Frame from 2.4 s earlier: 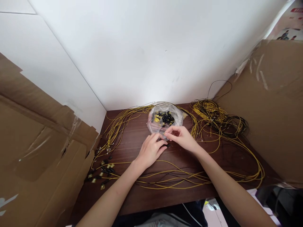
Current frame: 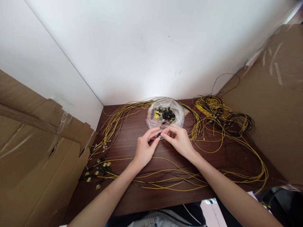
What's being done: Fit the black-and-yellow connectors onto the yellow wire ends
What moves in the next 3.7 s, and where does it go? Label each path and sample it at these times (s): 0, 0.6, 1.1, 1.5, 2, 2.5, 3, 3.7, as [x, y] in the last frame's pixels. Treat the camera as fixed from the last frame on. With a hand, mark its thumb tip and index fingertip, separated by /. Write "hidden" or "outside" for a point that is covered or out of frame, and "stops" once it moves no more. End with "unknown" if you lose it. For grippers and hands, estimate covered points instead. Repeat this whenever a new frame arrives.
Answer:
left hand: [160, 139]/[161, 129] [159, 139]/[161, 132] [158, 138]/[158, 129] [159, 139]/[160, 130] [158, 137]/[157, 130] [159, 138]/[158, 132] [157, 135]/[156, 134] [156, 133]/[155, 134]

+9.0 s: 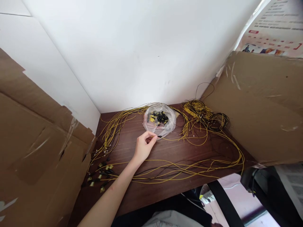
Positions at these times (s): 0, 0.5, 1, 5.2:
single yellow wire: [169, 140] [169, 140] [170, 140] [154, 137]

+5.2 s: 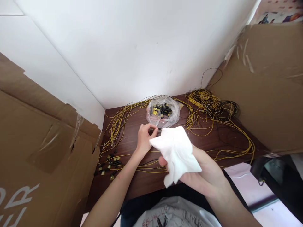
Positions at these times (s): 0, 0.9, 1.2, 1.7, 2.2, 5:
single yellow wire: [158, 129] hidden hidden hidden [172, 127] [173, 128]
white tissue: [176, 153] [171, 143] [174, 139] [180, 134] [185, 130] hidden
left hand: [157, 130]/[158, 131] [166, 130]/[170, 132] [168, 140]/[166, 138] [179, 140]/[175, 139] [179, 144]/[196, 138] [156, 129]/[161, 127]
right hand: [177, 146]/[164, 143] [167, 141]/[166, 137] [173, 140]/[173, 134] [180, 132]/[182, 131] [187, 135]/[185, 128] [204, 192]/[199, 200]

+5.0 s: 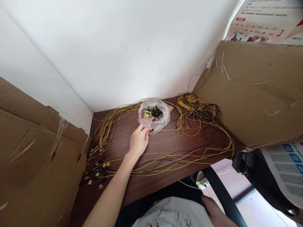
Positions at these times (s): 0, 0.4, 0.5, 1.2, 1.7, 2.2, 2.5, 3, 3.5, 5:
small black connector sleeve: [151, 130] [151, 130] [151, 130] [151, 129] [151, 128] [154, 123] [155, 122] [152, 128] [148, 127] [149, 130]
single yellow wire: [164, 131] [164, 130] [164, 130] [148, 130] [149, 129] [148, 125] [145, 124] [150, 128] [152, 127] [152, 129]
left hand: [147, 132]/[152, 130] [146, 131]/[150, 129] [146, 131]/[149, 130] [147, 132]/[148, 132] [147, 129]/[149, 130] [144, 127]/[146, 128] [136, 125]/[138, 125] [150, 132]/[152, 129] [146, 129]/[148, 126] [150, 132]/[150, 131]
right hand: [195, 191]/[191, 199] [198, 201]/[195, 203] [201, 206]/[198, 207] [150, 130]/[149, 128] [152, 129]/[150, 129] [156, 125]/[153, 124] [157, 125]/[153, 124] [153, 130]/[151, 128] [154, 128]/[154, 130] [154, 129]/[153, 131]

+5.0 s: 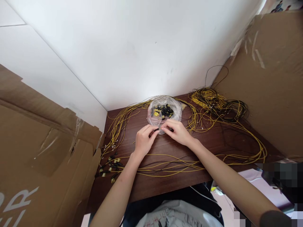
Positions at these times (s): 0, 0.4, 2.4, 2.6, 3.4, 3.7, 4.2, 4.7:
single yellow wire: [160, 129] [160, 130] [146, 137] [145, 137] [145, 137] [136, 140] stops

